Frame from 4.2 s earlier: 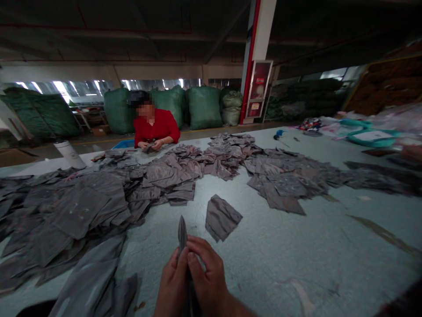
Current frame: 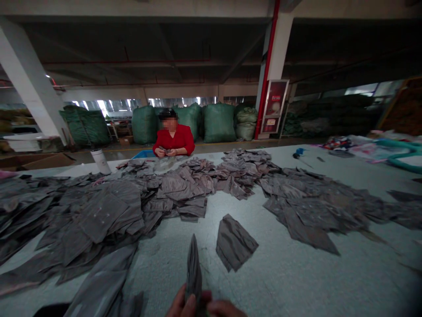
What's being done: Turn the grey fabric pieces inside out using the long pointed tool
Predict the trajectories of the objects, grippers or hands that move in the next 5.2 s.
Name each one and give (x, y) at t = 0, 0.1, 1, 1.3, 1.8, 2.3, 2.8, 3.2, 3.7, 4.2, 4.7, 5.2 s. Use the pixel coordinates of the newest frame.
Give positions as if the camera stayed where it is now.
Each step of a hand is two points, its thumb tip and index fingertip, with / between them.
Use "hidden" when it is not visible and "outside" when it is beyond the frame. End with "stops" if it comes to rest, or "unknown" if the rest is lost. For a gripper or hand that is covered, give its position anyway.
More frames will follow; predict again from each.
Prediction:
grey fabric piece: hidden hidden (198, 259) (202, 246) (207, 243) (201, 245) (201, 253) (203, 255) (200, 254) (200, 253) (197, 253) (197, 263)

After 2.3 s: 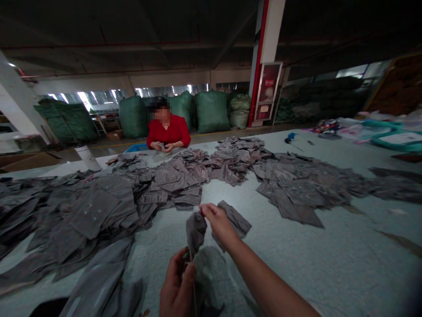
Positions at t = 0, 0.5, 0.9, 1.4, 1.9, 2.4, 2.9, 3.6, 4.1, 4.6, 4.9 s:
grey fabric piece: (196, 232) (196, 239) (198, 241) (195, 240) (195, 239) (192, 240) (192, 249) (198, 255) (191, 253) stops
left hand: (195, 259)/(191, 249) (192, 247)/(195, 271) (192, 228)/(196, 229) (197, 245)/(193, 235) (200, 243)/(202, 238) (194, 228)/(197, 230) (189, 235)/(190, 225) (193, 234)/(197, 245) (187, 239)/(191, 252) (190, 229)/(190, 243) (190, 231)/(191, 238)
right hand: (200, 208)/(196, 210) (193, 214)/(192, 231) (198, 224)/(199, 232) (196, 238)/(193, 244) (196, 221)/(200, 236) (199, 233)/(199, 249) (195, 234)/(193, 245) (199, 233)/(199, 247) (195, 235)/(193, 251) (194, 243)/(191, 259) (194, 236)/(194, 254)

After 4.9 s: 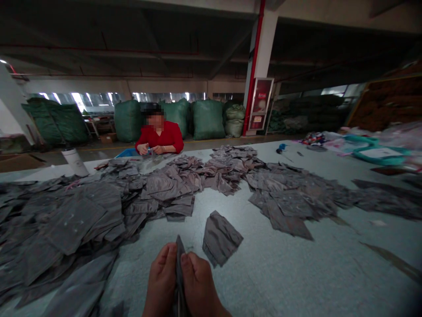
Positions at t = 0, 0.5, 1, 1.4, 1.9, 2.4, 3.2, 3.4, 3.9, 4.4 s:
grey fabric piece: (180, 269) (180, 273) (179, 272) (180, 280) (179, 259) (177, 282) (178, 282) (178, 281) (178, 274) (176, 281)
left hand: (179, 246)/(180, 253) (175, 249)/(177, 263) (183, 242)/(185, 253) (185, 242)/(180, 258) (162, 255)/(167, 264) (153, 282)/(153, 266) (180, 249)/(181, 261) (177, 250)/(179, 261) (178, 233)/(175, 249) (166, 289)/(165, 283)
right hand: (183, 251)/(182, 272) (184, 257)/(182, 276) (183, 263)/(179, 281) (185, 265)/(184, 286) (180, 238)/(183, 241) (183, 255)/(183, 272) (183, 251)/(172, 266) (181, 248)/(176, 267) (185, 241)/(186, 250) (177, 259)/(180, 277)

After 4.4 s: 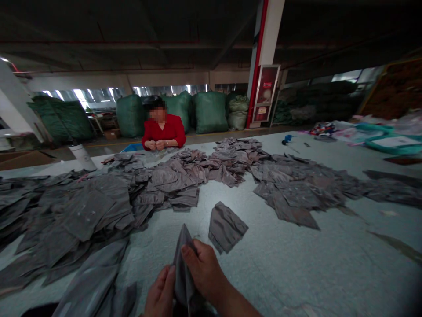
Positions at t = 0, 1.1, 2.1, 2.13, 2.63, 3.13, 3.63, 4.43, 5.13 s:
grey fabric piece: (184, 266) (183, 264) (186, 263) (186, 263) (186, 262) (184, 257) (187, 255) (192, 243) (185, 263)
left hand: (175, 273)/(174, 268) (187, 224)/(190, 223) (184, 231)/(187, 225) (185, 229)/(188, 224) (182, 229)/(186, 235) unknown
right hand: (183, 246)/(188, 262) (191, 237)/(189, 253) (189, 247)/(188, 268) (189, 246)/(188, 266) (190, 241)/(191, 258) (186, 252)/(182, 254) (193, 252)/(192, 269) (196, 237)/(193, 237) (189, 242)/(184, 260)

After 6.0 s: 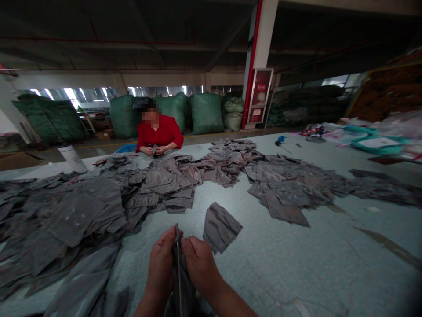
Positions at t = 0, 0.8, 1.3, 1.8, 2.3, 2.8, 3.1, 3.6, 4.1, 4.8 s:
grey fabric piece: (180, 264) (178, 254) (180, 265) (179, 267) (179, 268) (173, 239) (167, 241) outside stops
grey fabric piece: (221, 226) (221, 226) (221, 226) (221, 226) (221, 226) (221, 226) (221, 226) (213, 226) (219, 232) (217, 238)
dark wadded cloth: (183, 306) (183, 306) (183, 306) (183, 306) (183, 306) (183, 306) (183, 306) (183, 306) (192, 304) (175, 301)
left hand: (177, 230)/(180, 236) (182, 237)/(184, 246) (182, 235)/(185, 242) (180, 234)/(184, 243) (179, 225)/(181, 235) unknown
right hand: (183, 240)/(182, 260) (184, 240)/(177, 257) (182, 245)/(178, 262) (183, 249)/(180, 268) (187, 258)/(180, 268) (184, 233)/(184, 222) (178, 218)/(176, 232) (214, 226)/(214, 225) (226, 220)/(227, 225) (221, 220)/(222, 224)

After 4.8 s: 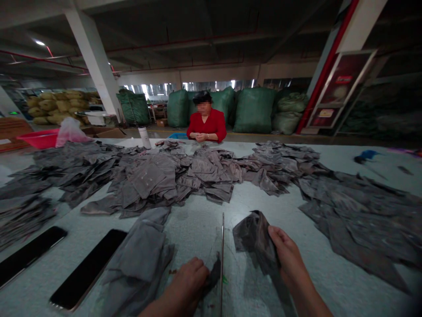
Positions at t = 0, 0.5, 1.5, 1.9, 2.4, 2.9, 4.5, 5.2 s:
grey fabric piece: (263, 242) (260, 242) (225, 233) (225, 231) (230, 216) (234, 217) (232, 233) (231, 238)
left hand: (205, 282)/(207, 285) (216, 261)/(215, 266) (221, 215)/(220, 221) (222, 212)/(223, 224) (222, 213)/(219, 216) (221, 218)/(218, 212) (220, 235)/(216, 234) (221, 221)/(226, 223)
right hand: (267, 227)/(265, 231) (263, 223)/(261, 224) (229, 229)/(225, 225) (223, 226)/(216, 226) (231, 211)/(226, 215) (233, 215)/(225, 208) (222, 260)/(215, 251) (225, 254)/(219, 238)

